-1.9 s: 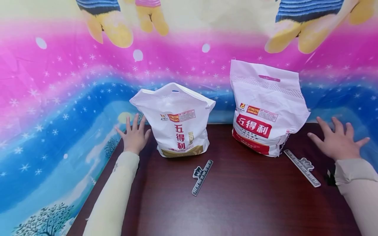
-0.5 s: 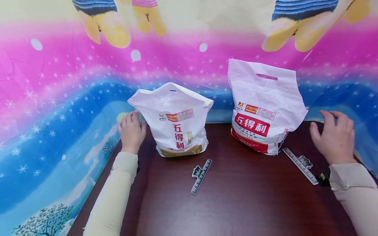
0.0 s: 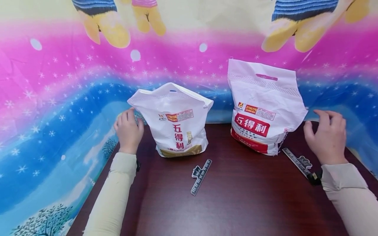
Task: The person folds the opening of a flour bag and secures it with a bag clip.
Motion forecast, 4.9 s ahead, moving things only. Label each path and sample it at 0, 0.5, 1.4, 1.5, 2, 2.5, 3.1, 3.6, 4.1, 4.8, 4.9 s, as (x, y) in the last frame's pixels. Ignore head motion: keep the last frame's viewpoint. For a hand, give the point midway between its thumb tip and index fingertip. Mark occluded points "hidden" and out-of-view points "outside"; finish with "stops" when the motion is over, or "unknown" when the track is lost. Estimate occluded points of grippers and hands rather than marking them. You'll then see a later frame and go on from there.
left hand: (137, 113) (133, 110) (130, 106) (131, 105) (144, 105) (153, 105) (160, 101) (167, 97) (170, 95) (175, 91) (176, 91)
right hand: (316, 116) (313, 114) (305, 113) (304, 114) (294, 115) (285, 116) (272, 116) (262, 114) (248, 113) (238, 112) (235, 112)

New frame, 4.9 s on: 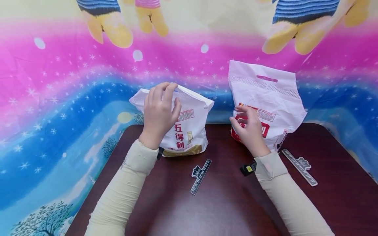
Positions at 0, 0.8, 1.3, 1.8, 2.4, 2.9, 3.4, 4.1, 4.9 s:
left hand: (178, 91) (185, 86) (188, 87) (189, 90) (188, 88) (185, 88) stops
right hand: (236, 113) (223, 111) (217, 110) (213, 107) (209, 108) (209, 108) (209, 108) (216, 98) (207, 100)

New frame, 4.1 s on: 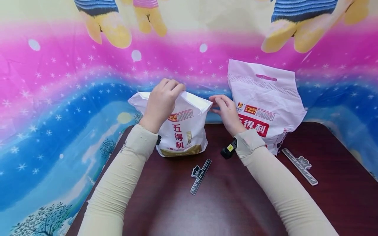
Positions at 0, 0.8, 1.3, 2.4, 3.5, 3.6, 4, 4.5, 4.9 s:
left hand: (182, 89) (183, 90) (183, 91) (184, 96) (198, 97) stops
right hand: (215, 98) (206, 100) (203, 103) stops

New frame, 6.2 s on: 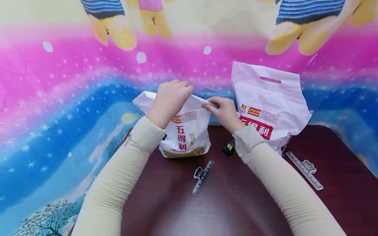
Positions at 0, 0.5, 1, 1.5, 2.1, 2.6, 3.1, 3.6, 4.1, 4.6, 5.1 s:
left hand: (188, 92) (185, 91) (183, 91) (183, 90) (182, 87) stops
right hand: (205, 104) (206, 104) (206, 104) (206, 104) (205, 104) (205, 104) (208, 104) (214, 106) (214, 117) (206, 134) (202, 144)

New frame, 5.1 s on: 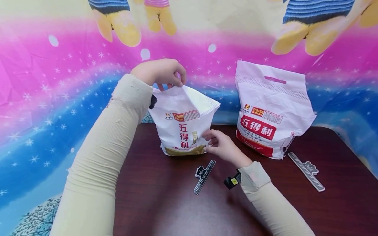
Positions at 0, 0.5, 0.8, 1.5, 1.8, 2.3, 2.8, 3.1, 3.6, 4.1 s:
black piano-pattern bag clip: (204, 176) (204, 176) (204, 176) (204, 176) (200, 178) (201, 179) (198, 178) (197, 177) stops
right hand: (205, 143) (200, 157) (198, 164) (198, 172) (198, 173) (199, 174) (198, 172) (197, 172) (198, 174) (198, 176)

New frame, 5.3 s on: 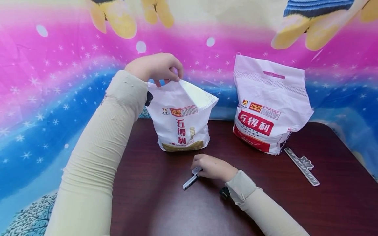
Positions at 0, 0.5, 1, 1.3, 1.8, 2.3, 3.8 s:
black piano-pattern bag clip: (194, 177) (193, 177) (193, 177) (193, 177) (193, 175) (192, 170) (194, 153)
right hand: (196, 174) (197, 174) (197, 174) (197, 174) (198, 172) (198, 169) (201, 154)

